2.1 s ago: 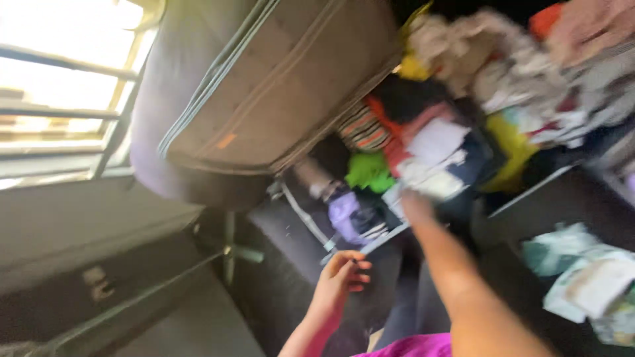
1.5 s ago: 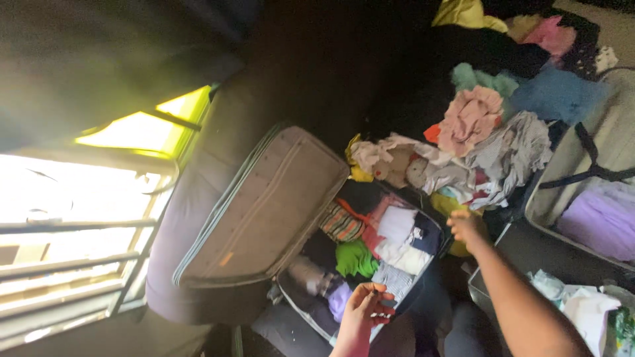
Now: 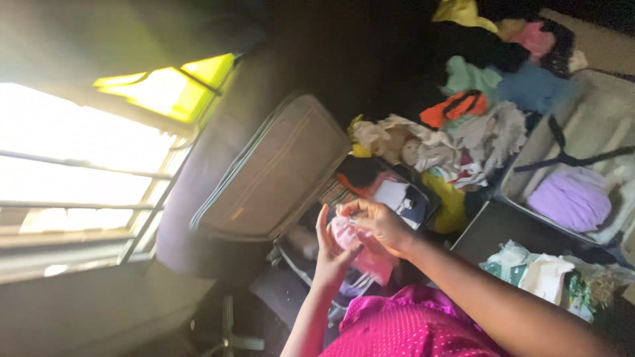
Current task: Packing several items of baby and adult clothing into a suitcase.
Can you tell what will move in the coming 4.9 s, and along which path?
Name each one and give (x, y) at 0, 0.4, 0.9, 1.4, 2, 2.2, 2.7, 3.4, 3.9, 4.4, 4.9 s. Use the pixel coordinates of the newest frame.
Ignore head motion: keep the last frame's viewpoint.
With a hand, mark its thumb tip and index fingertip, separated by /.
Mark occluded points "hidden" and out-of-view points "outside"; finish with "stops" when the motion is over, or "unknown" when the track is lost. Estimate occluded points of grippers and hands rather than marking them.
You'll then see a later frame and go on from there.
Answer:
pink baby garment: (361, 248) (311, 280) (255, 315) (274, 297) (269, 327) (274, 315) (252, 330) (243, 338) (324, 234) (328, 247) (333, 262)
left hand: (360, 243)/(325, 205) (316, 280)/(312, 261) (240, 305)/(258, 286) (227, 301)/(241, 282) (259, 289)/(265, 267) (244, 297)/(253, 275) (264, 306)/(273, 281) (243, 309)/(248, 294) (268, 294)/(271, 285) (297, 281)/(301, 275) (309, 286)/(315, 283)
right hand: (349, 221)/(343, 216) (310, 245)/(301, 237) (281, 309)/(275, 290) (297, 248)/(297, 240) (288, 327)/(246, 293) (290, 292)/(284, 274) (261, 301)/(277, 295) (270, 322)/(262, 301) (341, 230)/(343, 212) (340, 241)/(342, 235) (345, 253)/(345, 250)

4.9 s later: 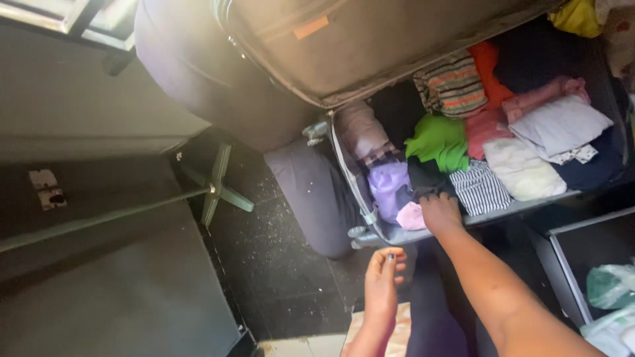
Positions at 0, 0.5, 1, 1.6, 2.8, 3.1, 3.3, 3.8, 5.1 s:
pink baby garment: (412, 216) (422, 243) stops
left hand: (392, 256)/(400, 253) (405, 238)/(410, 230) (516, 234)/(523, 233) (513, 219)/(522, 216) outside outside outside outside/(302, 347) outside
right hand: (427, 208)/(427, 203) (460, 209)/(468, 201) outside outside outside outside outside outside unknown

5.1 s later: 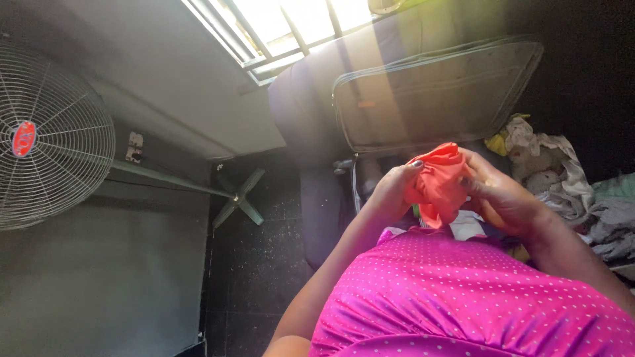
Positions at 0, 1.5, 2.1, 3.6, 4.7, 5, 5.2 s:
orange garment with black trim: (439, 183) (392, 160) (454, 185) (423, 213) stops
dark gray garment: hidden hidden hidden (550, 130) (459, 168) (434, 180) (420, 165)
left hand: (418, 165)/(438, 167) (389, 150)/(386, 148) (382, 183)/(385, 183) (467, 190)/(469, 191) (465, 157)/(468, 155) (443, 151)/(452, 145) (413, 139)/(425, 139)
right hand: (465, 171)/(442, 152) (408, 178)/(410, 152) (457, 191)/(462, 182) (550, 165)/(564, 165) (460, 188)/(449, 178) (480, 178)/(484, 161) (448, 157)/(458, 130)

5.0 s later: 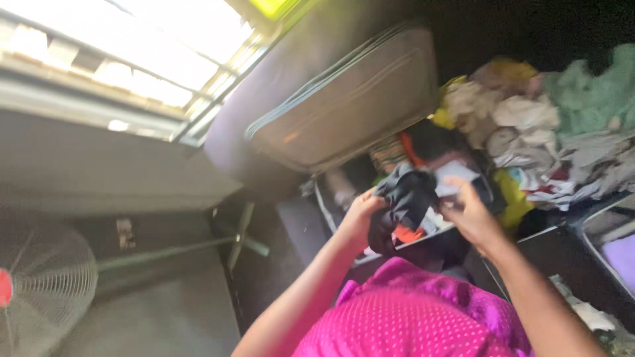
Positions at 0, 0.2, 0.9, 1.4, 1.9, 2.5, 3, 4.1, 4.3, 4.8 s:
dark gray garment: (402, 203) (377, 198) (350, 232) (360, 241) (359, 229) (350, 221) (374, 238) (342, 216) (335, 234) (376, 238)
left hand: (385, 203)/(396, 190) (344, 205)/(360, 198) (298, 247)/(306, 240) (289, 272)/(286, 248) (297, 233)/(293, 226) (330, 243)/(328, 209) (334, 267)/(333, 239) (322, 232)/(318, 224) (331, 234)/(336, 236) (351, 244)/(348, 215)
right hand: (441, 208)/(445, 183) (390, 210)/(395, 176) (342, 248)/(327, 219) (367, 234)/(369, 221) (361, 249)/(360, 231) (341, 257)/(344, 212) (373, 266)/(367, 241) (343, 273)/(344, 230) (332, 292)/(307, 246) (359, 251)/(374, 239)

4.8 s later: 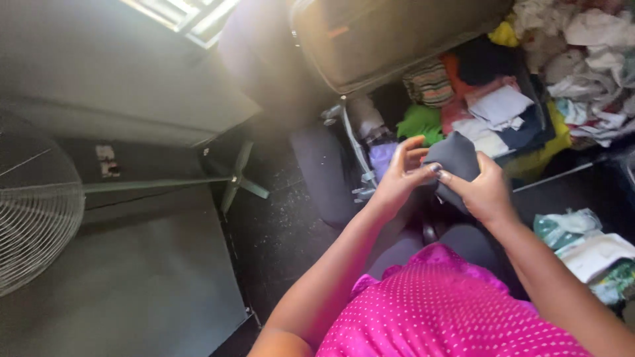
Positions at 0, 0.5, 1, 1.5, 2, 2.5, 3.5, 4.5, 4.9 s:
dark gray garment: (452, 164) (470, 155) (459, 160) (400, 133) (380, 152) (384, 147) stops
white satin garment: (590, 79) (590, 79) (590, 79) hidden hidden hidden (551, 82) (448, 179) (469, 203)
left hand: (433, 167)/(421, 139) (462, 150)/(463, 152) (442, 156)/(444, 157) (376, 158)/(361, 148) (367, 162)/(355, 146) (373, 161)/(369, 142) (429, 175)/(418, 155) (444, 202)/(455, 198) (426, 191)/(448, 194)
right hand: (441, 174)/(453, 164) (475, 153)/(491, 143) (458, 170)/(464, 160) (406, 138)/(408, 122) (388, 155)/(379, 152) (395, 152)/(398, 137) (535, 98)/(546, 81) (531, 200)/(505, 188) (492, 206)/(489, 200)

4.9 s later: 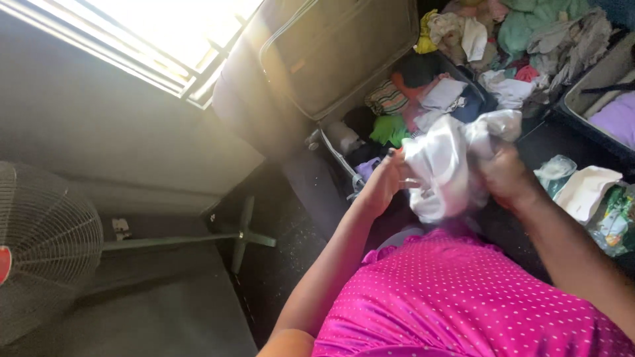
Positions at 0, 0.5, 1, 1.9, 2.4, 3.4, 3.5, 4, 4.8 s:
white satin garment: (451, 164) (459, 143) (495, 149) (463, 151) (473, 157) (476, 167) (479, 154) (469, 129) (466, 165)
left hand: (393, 153)/(419, 152) (389, 145)/(389, 133) (385, 154)/(396, 134) (413, 141)/(440, 131) (423, 148)/(445, 144) (435, 149)/(446, 136) (416, 140)/(424, 122) (446, 143)/(466, 136) (465, 157)/(458, 151)
right hand: (469, 151)/(465, 148) (510, 158)/(504, 150) (585, 127)/(584, 121) (481, 177)/(521, 111) (496, 162)/(492, 158) (512, 179)/(495, 169) (525, 165)/(511, 155) (492, 150)/(471, 144) (495, 174)/(491, 164)

